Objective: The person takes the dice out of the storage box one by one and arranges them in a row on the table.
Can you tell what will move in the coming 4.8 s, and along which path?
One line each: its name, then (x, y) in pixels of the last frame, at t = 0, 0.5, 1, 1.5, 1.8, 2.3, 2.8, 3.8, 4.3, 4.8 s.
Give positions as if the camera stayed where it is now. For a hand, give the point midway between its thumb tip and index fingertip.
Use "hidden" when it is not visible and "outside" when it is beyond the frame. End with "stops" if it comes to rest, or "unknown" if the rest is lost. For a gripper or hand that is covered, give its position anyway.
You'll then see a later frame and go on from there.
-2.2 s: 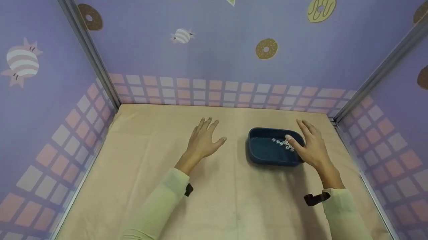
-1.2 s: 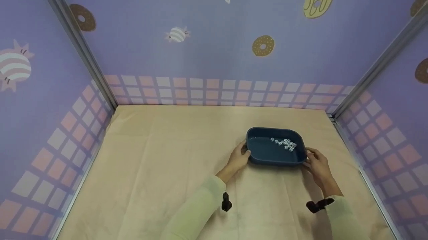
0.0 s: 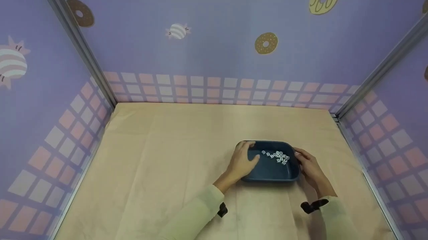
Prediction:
small white die: (263, 152) (263, 152) (269, 158) (266, 160) (266, 159) (271, 149) (232, 158) (230, 167) stops
left hand: (254, 146) (265, 147) (263, 154) (262, 155) (263, 154) (265, 143) (229, 154) (229, 162) stops

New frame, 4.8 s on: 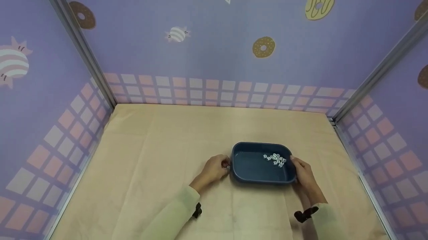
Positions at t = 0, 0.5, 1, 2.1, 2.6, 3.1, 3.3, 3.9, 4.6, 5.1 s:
small white die: (265, 156) (265, 156) (265, 156) (265, 156) (265, 156) (270, 158) (268, 162) (269, 161) (235, 157) (225, 169)
left hand: (226, 164) (227, 164) (228, 164) (264, 150) (270, 155) (271, 159) (270, 161) (268, 157) (235, 154) (226, 166)

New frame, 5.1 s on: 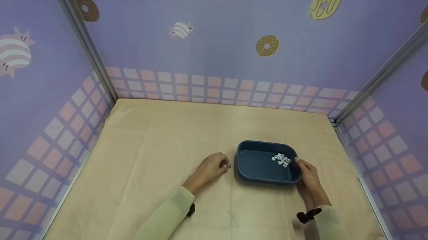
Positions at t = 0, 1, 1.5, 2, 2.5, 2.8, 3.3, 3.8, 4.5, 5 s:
left hand: (225, 164) (228, 162) (230, 156) (258, 149) (271, 156) (273, 159) (275, 162) stops

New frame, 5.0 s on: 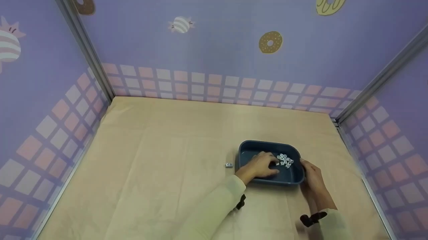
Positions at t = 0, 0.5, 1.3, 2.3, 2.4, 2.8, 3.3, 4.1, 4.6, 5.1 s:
small white die: (278, 164) (277, 166) (276, 163) (223, 164) stops
left hand: (277, 164) (275, 165) (274, 160) (221, 161) (221, 162) (221, 163) (224, 160) (226, 162) (227, 162) (234, 141)

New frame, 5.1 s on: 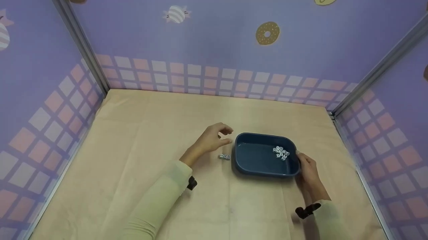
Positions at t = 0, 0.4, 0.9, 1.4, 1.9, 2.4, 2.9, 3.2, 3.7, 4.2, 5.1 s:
small white die: (275, 149) (275, 149) (276, 150) (277, 151) (275, 150) (232, 142) (218, 155) stops
left hand: (230, 134) (259, 133) (281, 147) (278, 154) (273, 148) (232, 140) (218, 153) (220, 154) (221, 154) (238, 141) (276, 153)

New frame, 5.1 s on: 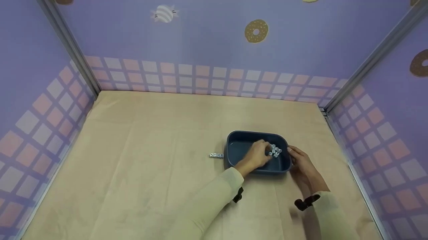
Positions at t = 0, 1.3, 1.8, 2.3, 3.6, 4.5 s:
small white die: (270, 153) (271, 157) (270, 155) hidden (270, 154) (265, 138)
left hand: (269, 150) (269, 154) (268, 152) (268, 152) (268, 152) (263, 137)

